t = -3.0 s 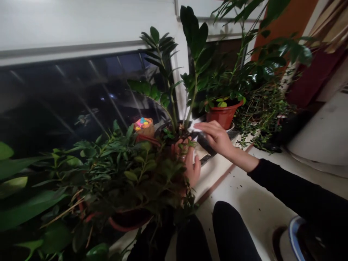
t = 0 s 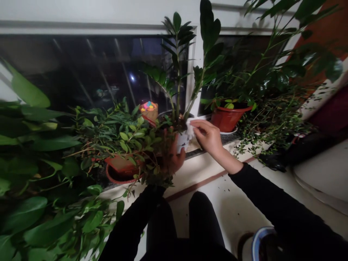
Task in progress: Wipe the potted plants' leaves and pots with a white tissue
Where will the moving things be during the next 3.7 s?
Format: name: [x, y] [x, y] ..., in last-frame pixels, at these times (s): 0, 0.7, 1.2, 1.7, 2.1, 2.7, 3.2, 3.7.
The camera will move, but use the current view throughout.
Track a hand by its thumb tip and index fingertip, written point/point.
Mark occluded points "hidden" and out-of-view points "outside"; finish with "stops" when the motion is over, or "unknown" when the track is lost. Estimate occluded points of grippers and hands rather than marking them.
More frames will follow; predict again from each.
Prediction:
white tissue: [190, 128] [191, 127] [199, 123] [197, 140] [196, 136] [196, 136] [211, 132] [228, 140]
white flower-print pot with ZZ plant: [179, 133] [179, 133] [179, 133] [179, 133] [179, 133] [181, 131] [196, 130] [198, 129]
left hand: [183, 148]/[178, 133] [181, 142]/[169, 131] [184, 145]/[166, 134] [183, 146]/[166, 135] [183, 147]/[166, 135] [184, 146]/[166, 133] [200, 142]/[180, 130] [200, 146]/[187, 131]
right hand: [193, 127]/[188, 127] [189, 130]/[191, 120] [201, 125]/[198, 120] [195, 142]/[202, 144] [194, 140]/[194, 138] [196, 139]/[196, 136] [209, 134]/[210, 131] [229, 132]/[217, 133]

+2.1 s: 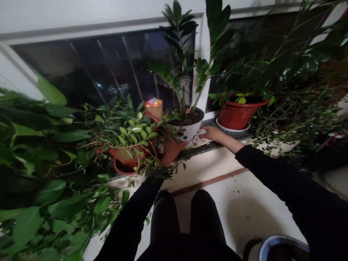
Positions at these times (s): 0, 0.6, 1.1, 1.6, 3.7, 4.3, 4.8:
white tissue: [201, 133] [201, 133] [218, 129] [235, 137] [219, 156] [227, 149] [222, 113]
white flower-print pot with ZZ plant: [186, 127] [186, 127] [202, 126] stops
left hand: [186, 143]/[171, 131] [188, 142]/[170, 129] [205, 139]/[185, 126] [205, 143]/[192, 127] [213, 144]/[216, 147] [213, 159]/[220, 147] [207, 131]/[184, 114]
right hand: [199, 137]/[199, 135] [201, 135]/[202, 133] [216, 131]/[218, 128] [236, 129]/[223, 130] [229, 149]/[213, 151] [233, 143]/[226, 137] [223, 120]/[218, 112]

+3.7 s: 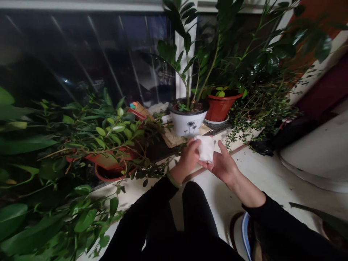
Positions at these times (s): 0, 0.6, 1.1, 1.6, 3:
white tissue: [206, 149] [213, 141] [206, 107] [181, 129] [208, 111]
left hand: [200, 137]/[203, 140] [201, 152]/[206, 140] [193, 125]/[170, 110] unknown
right hand: [214, 141]/[200, 144] [217, 134]/[211, 130] [207, 113]/[202, 106] [183, 131]/[176, 129] [212, 106]/[205, 104]

